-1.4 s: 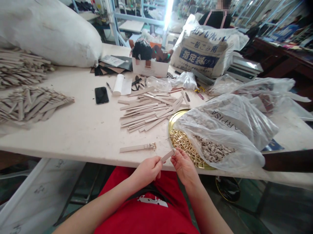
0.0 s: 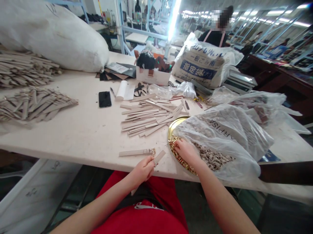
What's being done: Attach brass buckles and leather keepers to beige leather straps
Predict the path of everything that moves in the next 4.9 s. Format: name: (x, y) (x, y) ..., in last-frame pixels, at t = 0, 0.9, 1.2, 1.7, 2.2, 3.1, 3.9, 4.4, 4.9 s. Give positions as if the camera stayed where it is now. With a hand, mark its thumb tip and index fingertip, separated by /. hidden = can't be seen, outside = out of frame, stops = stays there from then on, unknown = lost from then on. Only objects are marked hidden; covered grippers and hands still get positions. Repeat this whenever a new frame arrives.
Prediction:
beige leather strap: (156, 161) (157, 154) (155, 157) (154, 158) (156, 165) (156, 165) (156, 169) (160, 166) (162, 166)
brass buckle: hidden (164, 157) (165, 161) (161, 162) (166, 160) (156, 166) (158, 169) (159, 166) (162, 166)
left hand: (155, 162)/(156, 166) (164, 157)/(162, 157) (163, 159)/(161, 163) (159, 161)/(159, 162) (154, 168)/(152, 175) (156, 165)/(154, 173) (159, 172)/(152, 178) (162, 169)/(156, 177) (164, 169)/(158, 176)
right hand: (176, 146)/(175, 148) (164, 161)/(164, 152) (163, 166)/(163, 152) (166, 160)/(164, 161) (169, 162)/(170, 160) (160, 165)/(156, 166) (160, 168)/(160, 170) (162, 166)/(163, 168) (165, 168)/(165, 170)

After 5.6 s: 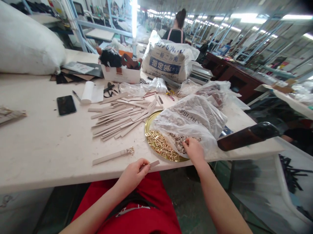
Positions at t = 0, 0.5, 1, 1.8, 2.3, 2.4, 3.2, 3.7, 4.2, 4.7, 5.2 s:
beige leather strap: (149, 166) (159, 164) (151, 182) (146, 195) (147, 204) (145, 205) (122, 223) (125, 220) (125, 229) (126, 224) (128, 221)
beige leather keeper loop: (185, 141) (169, 160) (178, 190) hidden hidden hidden (127, 217) (128, 219) (128, 229) (128, 223) (130, 220)
left hand: (148, 166)/(149, 169) (160, 166)/(158, 170) (170, 187)/(161, 181) (174, 209)/(165, 197) (157, 215)/(150, 217) (151, 215)/(146, 217) (125, 216)/(124, 215) (126, 226)/(125, 220) (125, 233)/(129, 226) (123, 226)/(125, 224) (130, 224)/(127, 224)
right hand: (186, 142)/(188, 142) (171, 162)/(169, 160) (186, 185)/(175, 187) (176, 198)/(173, 201) (158, 214)/(159, 204) (152, 213)/(157, 206) (131, 210)/(133, 208) (132, 216)/(132, 215) (133, 223)/(132, 225) (132, 217)/(133, 216) (133, 216)/(135, 214)

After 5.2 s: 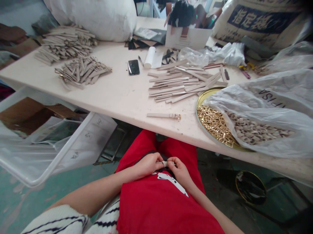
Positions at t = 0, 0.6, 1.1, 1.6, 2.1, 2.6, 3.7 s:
beige leather strap: (163, 163) (163, 164) (164, 161) (169, 118) (167, 116) (165, 117) (99, 77)
beige leather strap with buckle: (163, 116) (163, 116) (163, 116) (170, 115) (168, 115) (166, 115) (103, 83)
brass buckle: hidden hidden hidden (180, 118) (178, 119) (177, 119) (109, 72)
beige leather keeper loop: (165, 163) (165, 165) (166, 162) (177, 117) (175, 117) (173, 118) hidden
left hand: (166, 164)/(162, 164) (165, 167)/(161, 169) (167, 163)/(162, 167) (171, 120)/(171, 116) (164, 118)/(163, 115) (162, 119)/(162, 118) (115, 90)/(114, 88)
right hand: (168, 162)/(168, 162) (168, 165)/(167, 165) (169, 163)/(167, 161) (182, 121)/(182, 117) (181, 124)/(180, 119) stops

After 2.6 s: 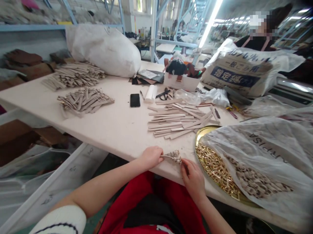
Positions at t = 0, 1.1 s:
beige leather strap: (166, 157) (105, 110)
beige leather strap with buckle: (168, 154) (107, 115)
brass buckle: (179, 161) (115, 106)
left hand: (163, 159)/(163, 157) (118, 122)/(117, 119)

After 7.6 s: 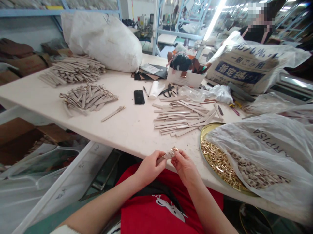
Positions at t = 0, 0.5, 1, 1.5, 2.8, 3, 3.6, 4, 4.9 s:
beige leather strap: (165, 157) (163, 155) (164, 157) (157, 173) (161, 177) (162, 177) (165, 164) (166, 164) (167, 168)
brass buckle: (175, 150) (168, 152) (169, 153) (168, 157) (168, 160) (169, 161) (173, 157) (171, 161) (170, 166)
beige leather keeper loop: (172, 153) (170, 156) (167, 159) (165, 163) hidden hidden (169, 161) (169, 163) (168, 167)
left hand: (165, 161)/(166, 158) (166, 159)/(166, 155) (167, 157)/(167, 157) (166, 158)/(165, 162) (167, 164)/(170, 167) (168, 165)/(172, 166) (170, 167)/(170, 162) (170, 167)/(170, 164) (168, 171)/(168, 169)
right hand: (176, 152)/(175, 153) (169, 154)/(169, 157) (171, 155)/(170, 158) (170, 158)/(171, 162) (169, 161)/(170, 163) (169, 162)/(171, 164) (174, 159)/(174, 162) (172, 160)/(172, 161) (171, 164)/(170, 164)

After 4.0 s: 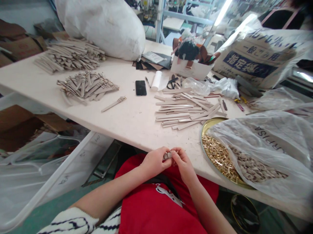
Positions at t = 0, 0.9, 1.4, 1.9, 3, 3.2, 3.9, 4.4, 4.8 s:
beige leather keeper loop: (169, 155) (169, 159) (174, 154) hidden hidden hidden (179, 150) (177, 149) (176, 148)
left hand: (170, 158)/(170, 156) (168, 163)/(169, 160) (167, 163)/(169, 163) (167, 156)/(166, 162) (167, 152)/(161, 157) (169, 152)/(164, 157) stops
right hand: (173, 152)/(173, 153) (172, 156)/(171, 156) (180, 152)/(178, 151) (171, 157)/(172, 149) (185, 151)/(181, 148) (185, 151)/(180, 151) (182, 147)/(181, 146) (181, 151)/(179, 149) (179, 149)/(179, 149)

